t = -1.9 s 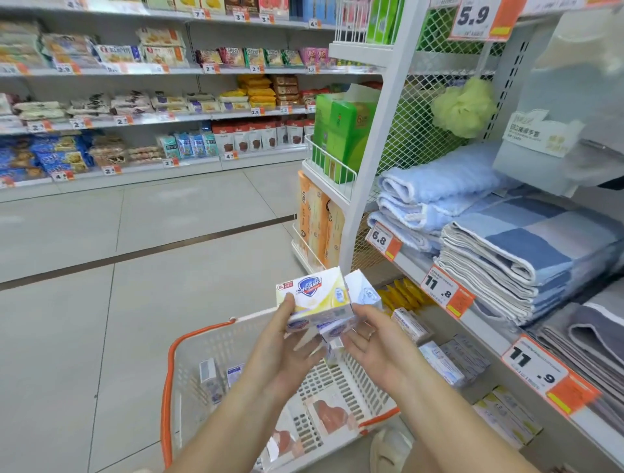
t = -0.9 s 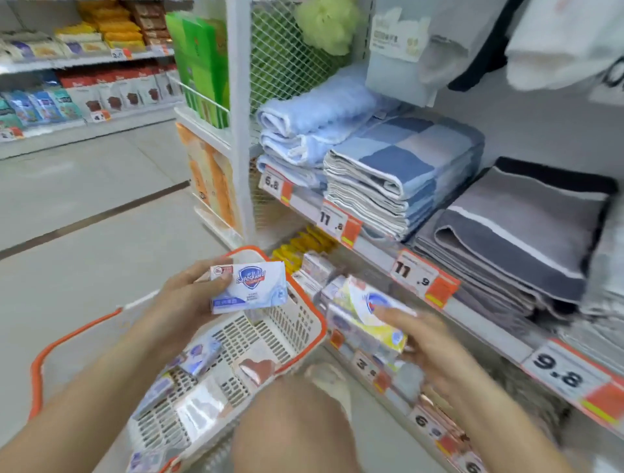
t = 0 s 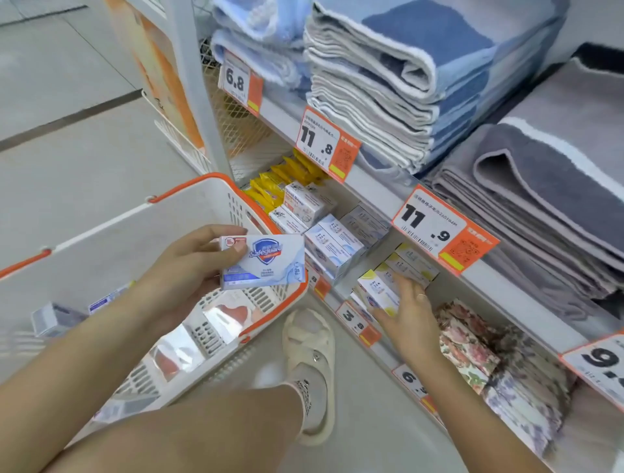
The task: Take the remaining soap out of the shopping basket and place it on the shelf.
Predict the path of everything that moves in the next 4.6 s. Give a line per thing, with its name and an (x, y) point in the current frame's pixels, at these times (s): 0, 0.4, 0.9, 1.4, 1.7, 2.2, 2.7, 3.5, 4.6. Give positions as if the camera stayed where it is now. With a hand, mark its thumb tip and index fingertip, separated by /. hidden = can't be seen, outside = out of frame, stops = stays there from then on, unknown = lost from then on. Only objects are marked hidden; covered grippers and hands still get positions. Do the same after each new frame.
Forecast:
blue and white soap box: (263, 260) (337, 282) (376, 227) (351, 226) stops
yellow and white soap box: (110, 299) (110, 299) (110, 299) (110, 299) (110, 299) (110, 299) (130, 300) (132, 269) (138, 270)
yellow and white soap box: hidden (226, 244) (226, 244) (226, 244) (226, 244) (226, 244) (222, 245) (187, 235) (171, 269)
left hand: (248, 249)/(252, 238) (324, 253)/(319, 224) (337, 290)/(331, 258) (335, 292)/(335, 259) (323, 271)/(319, 247) (119, 295)/(112, 291) (120, 313)/(117, 288) (118, 263)/(122, 264) (131, 254)/(139, 246)
right hand: (370, 303)/(392, 274) (341, 292)/(340, 270) (377, 236)/(389, 238) (356, 231)/(359, 222) (339, 243)/(348, 219) (207, 288)/(204, 267) (216, 254)/(224, 228) (176, 238)/(183, 226) (147, 241)/(148, 247)

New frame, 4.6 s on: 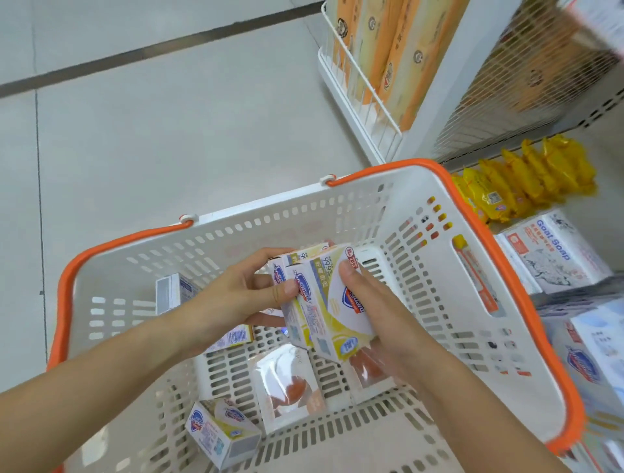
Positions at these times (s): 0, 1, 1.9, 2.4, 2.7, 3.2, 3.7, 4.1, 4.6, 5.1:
yellow and white soap box: (295, 293) outside outside outside stops
yellow and white soap box: (336, 302) outside outside outside outside hidden hidden hidden hidden hidden
yellow and white soap box: (223, 432) (223, 432) (223, 432) (223, 432) (223, 432) (223, 432) (223, 432) (223, 432) (219, 427) (266, 391)
yellow and white soap box: (176, 295) (176, 295) (176, 295) (176, 295) (176, 295) (176, 295) (176, 295) (176, 295) (176, 295) (210, 305)
left hand: (306, 281)/(304, 256) outside outside outside outside outside (160, 347)/(166, 323) (162, 351)/(190, 329) (230, 345)/(245, 303) (183, 317)/(186, 297)
right hand: (330, 264)/(312, 257) outside outside outside outside outside (354, 392)/(357, 332) (219, 462)/(242, 406) (214, 428)/(239, 407) (265, 396)/(274, 372)

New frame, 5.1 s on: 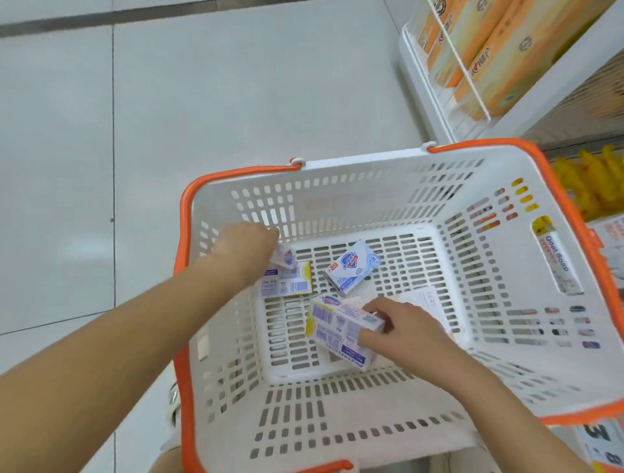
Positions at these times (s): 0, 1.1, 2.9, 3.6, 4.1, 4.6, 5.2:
yellow and white soap box: (343, 332) hidden hidden hidden outside outside outside
yellow and white soap box: (279, 254) hidden outside outside outside outside outside

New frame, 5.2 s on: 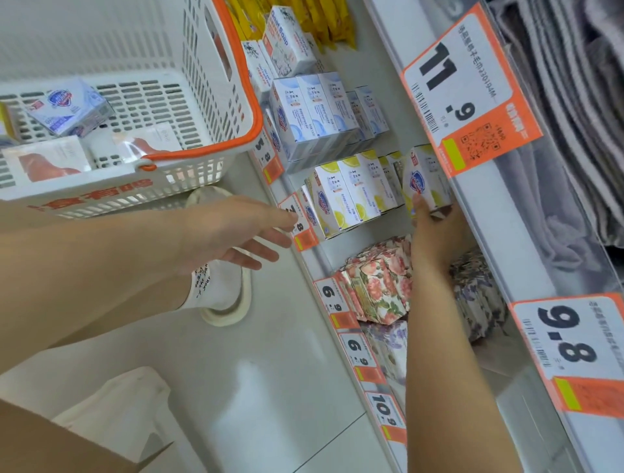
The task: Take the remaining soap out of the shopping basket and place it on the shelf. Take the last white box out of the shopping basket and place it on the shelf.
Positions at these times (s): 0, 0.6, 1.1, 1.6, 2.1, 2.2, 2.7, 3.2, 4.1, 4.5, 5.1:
yellow and white soap box: (427, 180) (394, 174) (392, 169) (392, 169) hidden hidden hidden hidden hidden hidden hidden
white box with red window: hidden hidden (45, 169) (45, 169) (45, 169) (43, 166) (60, 165) (67, 162) (281, 366) outside outside
white box with red window: (148, 142) (148, 142) (148, 142) (148, 142) (148, 142) (147, 151) (134, 155) (126, 133) outside outside outside
left hand: (299, 217)/(298, 231) (288, 217)/(290, 233) (184, 54)/(202, 57) outside (18, 152)/(10, 148) (26, 163)/(26, 171) (50, 154)/(66, 177) (55, 163)/(63, 173) unknown
right hand: (422, 183)/(431, 194) (399, 191)/(400, 174) (288, 160)/(304, 124) (45, 66)/(47, 19) (153, 139)/(176, 141) (158, 152)/(178, 154) (121, 151)/(158, 164) (125, 139)/(151, 131) outside outside unknown

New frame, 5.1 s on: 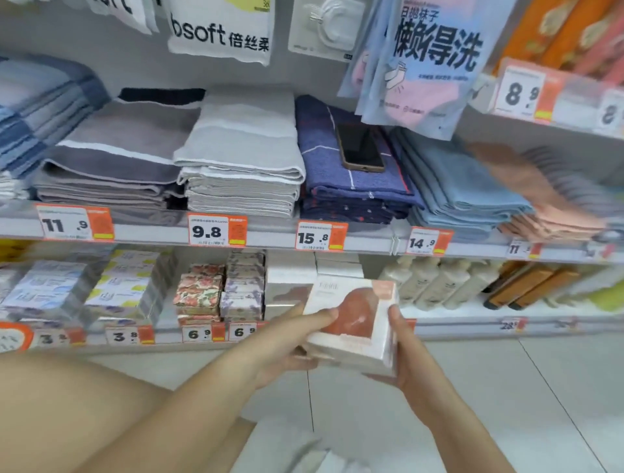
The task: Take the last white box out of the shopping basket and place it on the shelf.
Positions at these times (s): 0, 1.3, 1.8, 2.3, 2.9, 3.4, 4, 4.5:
white box with red window: (351, 318) (349, 304) (346, 302) (345, 296) (345, 289) (344, 287) (343, 284) (341, 282)
white box with red window: (359, 359) (352, 277) (347, 276) (345, 270) (344, 265) (342, 263) stops
left hand: (341, 315)/(342, 305) (295, 313)/(292, 262) (290, 313)/(292, 265) (285, 313)/(293, 265) stops
right hand: (384, 311)/(358, 308) (358, 315)/(362, 278) (355, 311)/(354, 277) (353, 305)/(352, 272) (353, 297)/(349, 272) (352, 294)/(348, 270) stops

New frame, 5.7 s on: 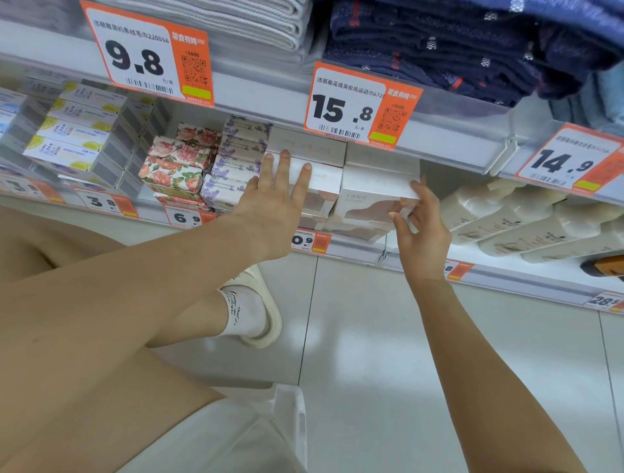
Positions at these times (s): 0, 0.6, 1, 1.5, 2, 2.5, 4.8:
left hand: (277, 224)/(304, 158) (275, 223)/(305, 158) (273, 224)/(303, 159) (268, 222)/(304, 159) (269, 221)/(305, 160) (274, 221)/(305, 156) (332, 189)/(357, 148)
right hand: (397, 212)/(412, 185) (383, 217)/(403, 180) (388, 207)/(405, 179) (380, 210)/(406, 172) (363, 221)/(374, 149) (415, 146)/(409, 153) (397, 161)/(390, 159)

